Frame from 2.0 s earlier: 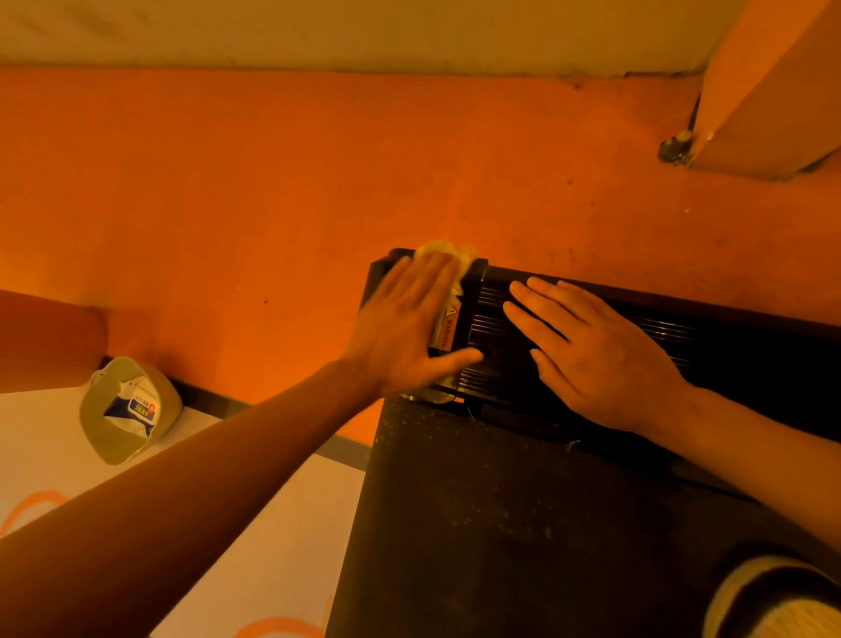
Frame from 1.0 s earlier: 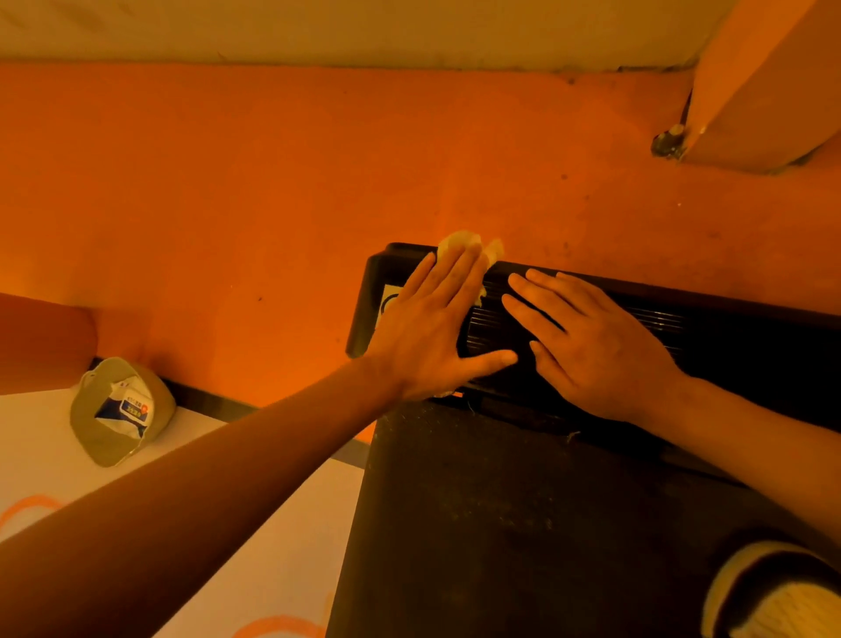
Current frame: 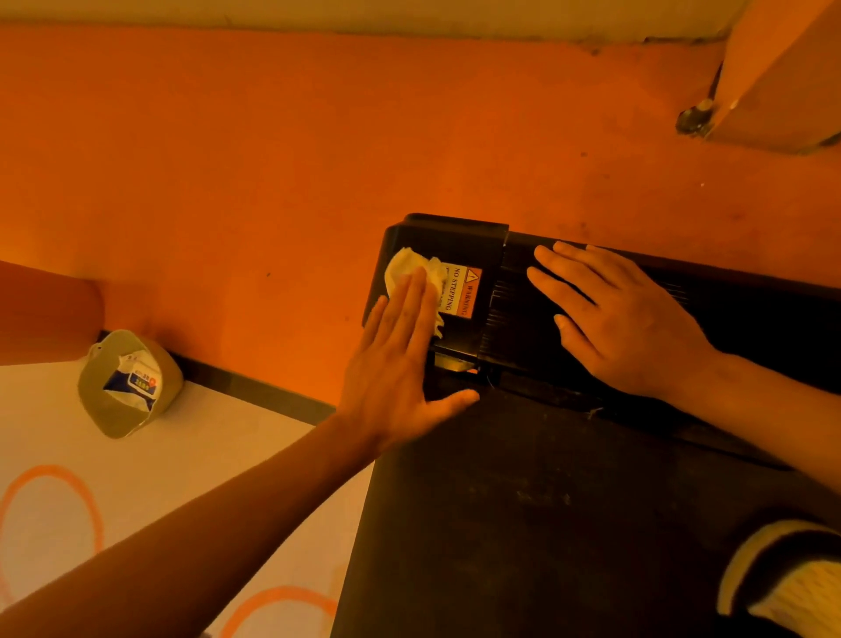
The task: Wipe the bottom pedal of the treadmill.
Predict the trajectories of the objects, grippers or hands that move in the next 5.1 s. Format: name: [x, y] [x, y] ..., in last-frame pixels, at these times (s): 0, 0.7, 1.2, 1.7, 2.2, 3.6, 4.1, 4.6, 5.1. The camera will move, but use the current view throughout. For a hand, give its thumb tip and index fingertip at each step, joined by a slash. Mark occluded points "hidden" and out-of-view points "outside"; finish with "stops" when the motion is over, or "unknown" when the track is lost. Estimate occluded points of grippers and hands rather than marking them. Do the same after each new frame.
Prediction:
crumpled white wet wipe: [414, 276] [406, 219] [411, 213] [384, 286] [376, 293] [423, 354] [412, 352] [381, 293] [378, 264]
left hand: [479, 387]/[433, 288] [468, 293]/[421, 222] [467, 259]/[424, 198] [445, 379]/[401, 292] [428, 362]/[388, 291] [520, 407]/[438, 346] [509, 370]/[427, 337] [462, 330]/[393, 288] [469, 326]/[399, 262]

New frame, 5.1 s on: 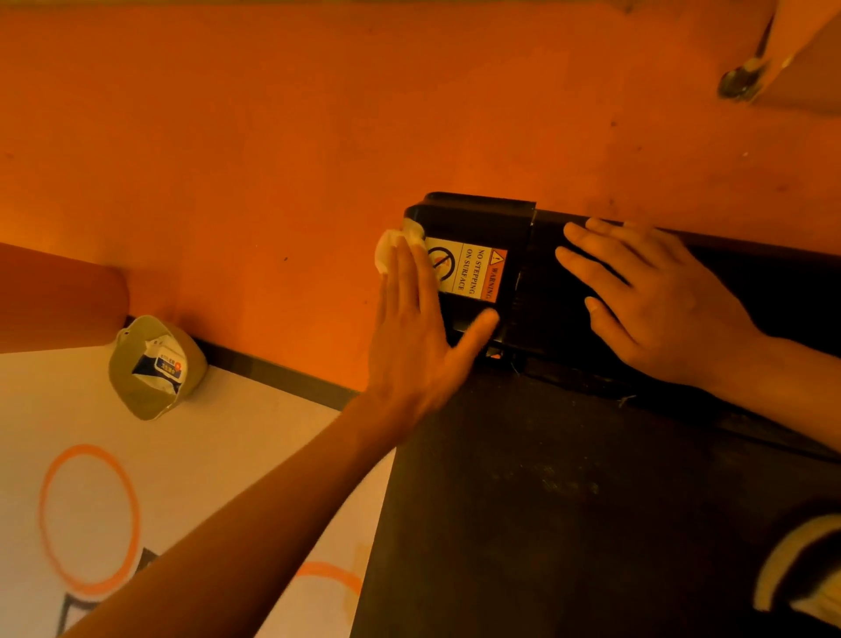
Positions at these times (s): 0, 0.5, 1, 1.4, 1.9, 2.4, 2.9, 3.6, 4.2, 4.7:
crumpled white wet wipe: [399, 246] [502, 233] [419, 292] [503, 294] [495, 221] [412, 209] [394, 247] [425, 194] [504, 204] [446, 191]
left hand: [495, 310]/[420, 244] [561, 362]/[523, 251] [503, 383]/[442, 300] [556, 429]/[523, 310] [541, 339]/[513, 234] [478, 289]/[423, 215] [455, 324]/[402, 249] [480, 287]/[437, 192] [545, 314]/[515, 208] [493, 274]/[463, 184]

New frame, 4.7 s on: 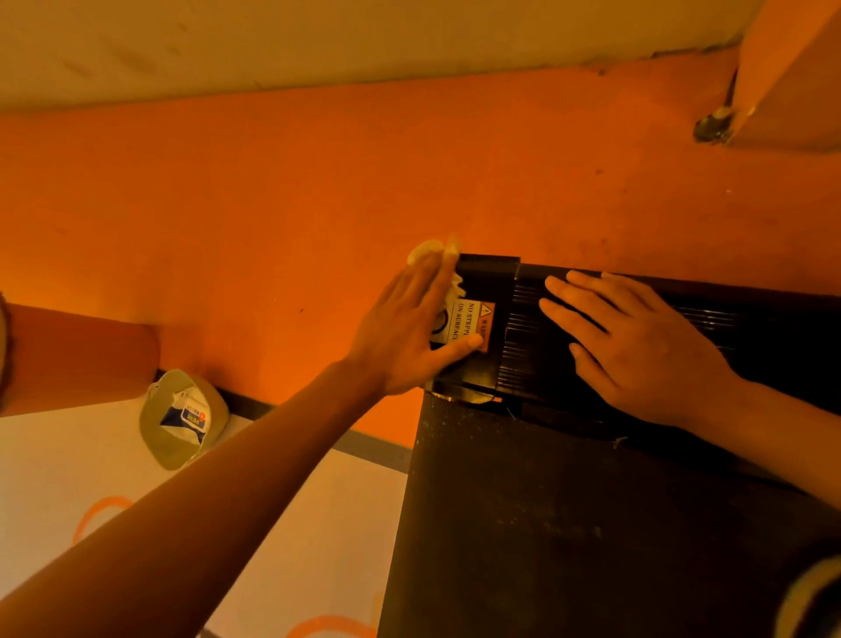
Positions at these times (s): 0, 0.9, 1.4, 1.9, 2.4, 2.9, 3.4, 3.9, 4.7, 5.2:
crumpled white wet wipe: [435, 255] [486, 314] [465, 257] [512, 263] [398, 350] [485, 333] [495, 328] hidden hidden hidden
left hand: [480, 327]/[451, 246] [525, 431]/[502, 323] [529, 354]/[486, 258] [563, 369]/[531, 269] [483, 425]/[422, 349] [531, 448]/[503, 345] [549, 402]/[513, 320] [539, 381]/[495, 361] unknown
right hand: [572, 341]/[549, 296] [573, 344]/[550, 297] [572, 342]/[551, 295] [572, 343]/[549, 294] [575, 341]/[551, 295] [574, 342]/[550, 294] [573, 342]/[550, 294] [584, 340]/[573, 296] unknown

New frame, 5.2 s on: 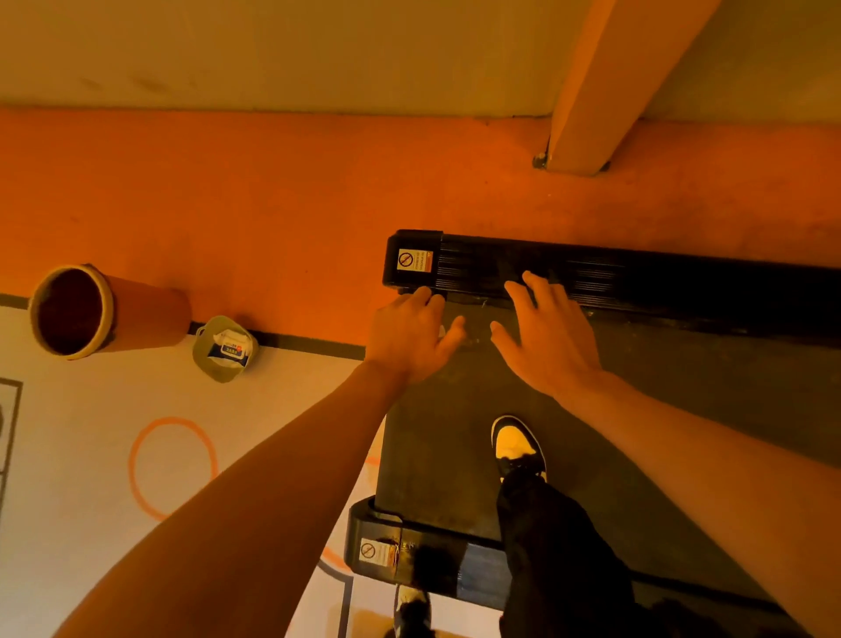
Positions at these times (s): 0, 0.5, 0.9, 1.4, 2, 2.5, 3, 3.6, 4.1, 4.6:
crumpled white wet wipe: hidden hidden hidden hidden hidden [380, 539] [372, 554] [391, 537] stops
left hand: [460, 310]/[432, 316] [411, 420]/[393, 426] [399, 511]/[379, 516] [400, 549]/[388, 541] [396, 550]/[386, 520] [393, 566]/[381, 529] [398, 585]/[376, 538] [410, 571]/[396, 522] [399, 567]/[393, 523] [400, 565]/[391, 520]
right hand: [491, 322]/[510, 281] [442, 412]/[463, 378] [430, 519]/[454, 478] [438, 547]/[452, 521] [411, 568]/[411, 533] [407, 569]/[412, 531] [406, 575]/[409, 535] [410, 566]/[413, 533] stops

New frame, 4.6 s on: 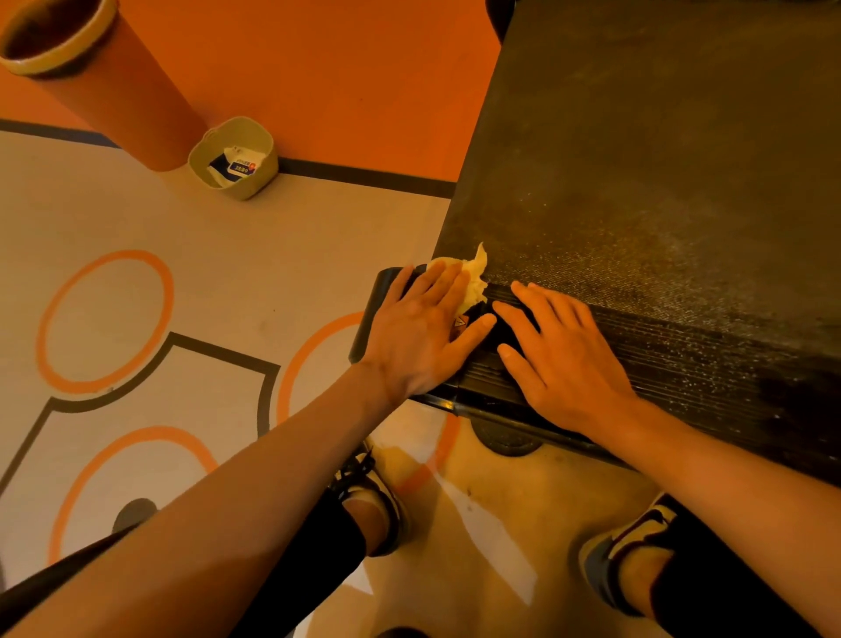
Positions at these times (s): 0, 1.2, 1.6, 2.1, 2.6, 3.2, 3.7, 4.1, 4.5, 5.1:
crumpled white wet wipe: [460, 276] [439, 263] [429, 275] [438, 264] [429, 270] [396, 268] [370, 291] [357, 311] [355, 318] [357, 307]
left hand: [488, 315]/[467, 268] [471, 319]/[450, 272] [453, 310]/[428, 269] [472, 313]/[457, 276] [480, 344]/[454, 284] [426, 312]/[398, 259] [422, 360]/[392, 296] [411, 381]/[383, 315] [396, 385]/[369, 322] [416, 350]/[369, 300]
right hand: [501, 340]/[504, 308] [499, 341]/[504, 308] [499, 341]/[505, 309] [497, 343]/[507, 308] [498, 341]/[508, 306] [499, 340]/[507, 304] [494, 357]/[498, 302] stops

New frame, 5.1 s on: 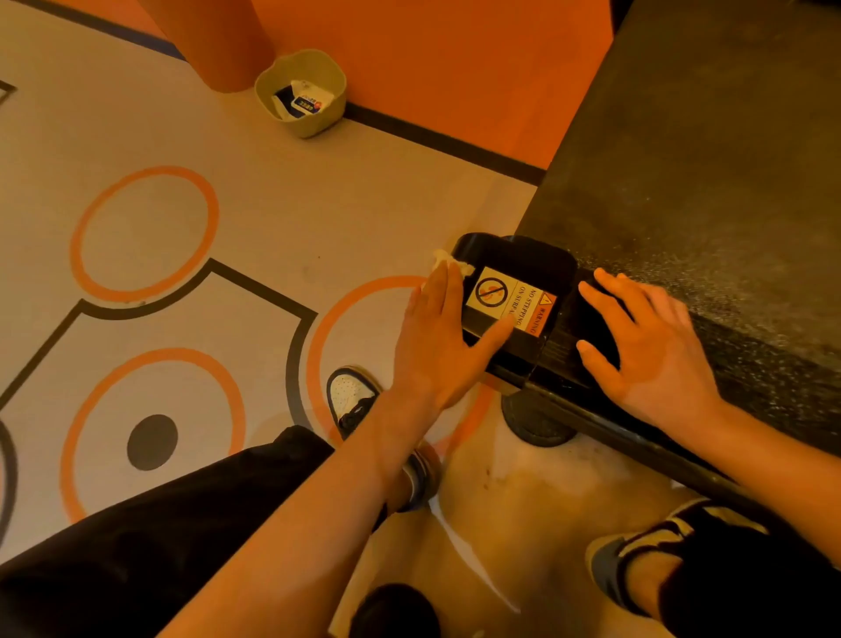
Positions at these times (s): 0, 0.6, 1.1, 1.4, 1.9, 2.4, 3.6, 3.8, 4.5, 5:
crumpled white wet wipe: [449, 264] [489, 266] [554, 280] [552, 278] [472, 300] [468, 287] [457, 336] [443, 332] [483, 353] [509, 368]
left hand: [512, 319]/[455, 261] [574, 342]/[514, 272] [614, 379]/[573, 298] [607, 375]/[569, 297] [549, 390]/[498, 311] [543, 371]/[494, 295] [575, 357]/[475, 327] [550, 329]/[457, 313] [597, 359]/[497, 329] [641, 411]/[529, 356]

